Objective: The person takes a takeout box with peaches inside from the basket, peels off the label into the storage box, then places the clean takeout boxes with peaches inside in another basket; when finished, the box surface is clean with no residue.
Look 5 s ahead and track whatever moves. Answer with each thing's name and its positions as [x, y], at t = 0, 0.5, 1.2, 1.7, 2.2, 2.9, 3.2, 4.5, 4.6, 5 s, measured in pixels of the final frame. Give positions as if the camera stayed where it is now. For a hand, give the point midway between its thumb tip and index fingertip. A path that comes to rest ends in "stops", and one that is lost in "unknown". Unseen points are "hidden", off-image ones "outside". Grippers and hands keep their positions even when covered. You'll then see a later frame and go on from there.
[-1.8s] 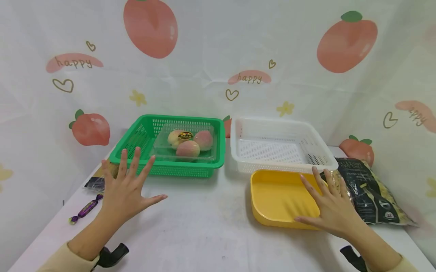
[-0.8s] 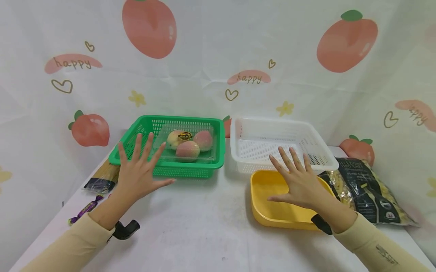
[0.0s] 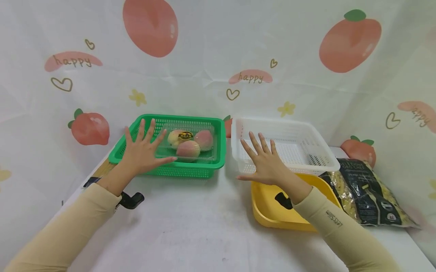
clear plastic box of peaches: [186, 142] [186, 142] [186, 142] [186, 142] [186, 142] [186, 142] [186, 142] [182, 139] [180, 138] [173, 135]
black and gold label: [186, 135] [186, 135] [186, 135] [186, 135] [186, 135] [186, 135] [186, 135] [182, 132] [180, 132] [173, 128]
left hand: [166, 144] [170, 137] [164, 127] [162, 126] [160, 126] [161, 133] [161, 133] [154, 125] [151, 125] [142, 124]
right hand: [238, 159] [220, 143] [209, 134] [217, 141] stops

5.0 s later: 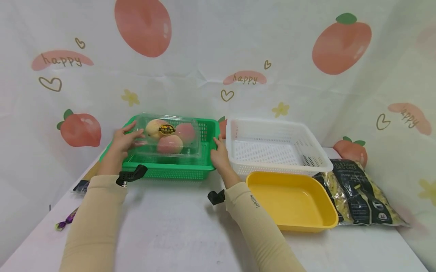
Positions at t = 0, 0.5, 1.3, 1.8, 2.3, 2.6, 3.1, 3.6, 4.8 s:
clear plastic box of peaches: [167, 136] [159, 127] [151, 145] [145, 169] [139, 202] [143, 210] [148, 215] [156, 212] [195, 212]
black and gold label: [167, 129] [158, 120] [149, 138] [143, 165] [137, 198] [142, 206] [148, 208] [155, 203] [193, 202]
left hand: [135, 125] [121, 119] [101, 139] [86, 168] [83, 200] [92, 206] [103, 209] [114, 202] [152, 200]

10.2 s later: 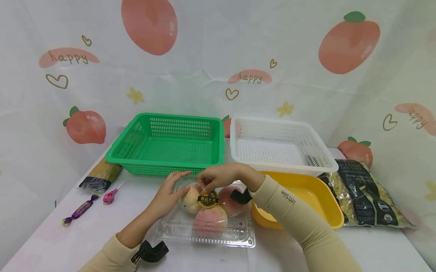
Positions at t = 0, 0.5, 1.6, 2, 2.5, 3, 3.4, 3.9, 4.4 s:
black and gold label: [207, 199] [208, 200] [208, 198] [208, 198] [208, 198] [208, 197] [208, 197] [208, 196] [212, 187]
right hand: [202, 194] [204, 196] [207, 195] [206, 194] [206, 193] [205, 193] [206, 193] [208, 193] [213, 184]

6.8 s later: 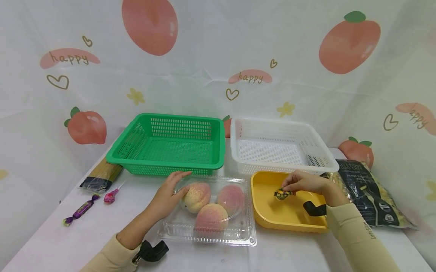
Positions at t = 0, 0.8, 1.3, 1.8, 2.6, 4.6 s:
black and gold label: [283, 194] [283, 200] stops
right hand: [282, 192] [281, 197] [282, 195] [281, 197] [296, 185] [318, 144]

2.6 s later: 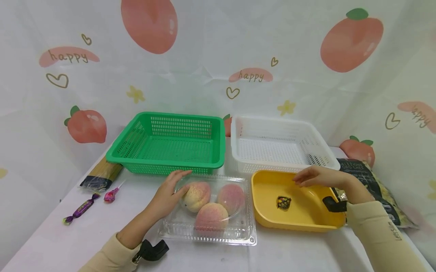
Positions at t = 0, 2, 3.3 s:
left hand: [188, 179] [187, 179] [172, 200]
right hand: [297, 184] [319, 143] [318, 143]

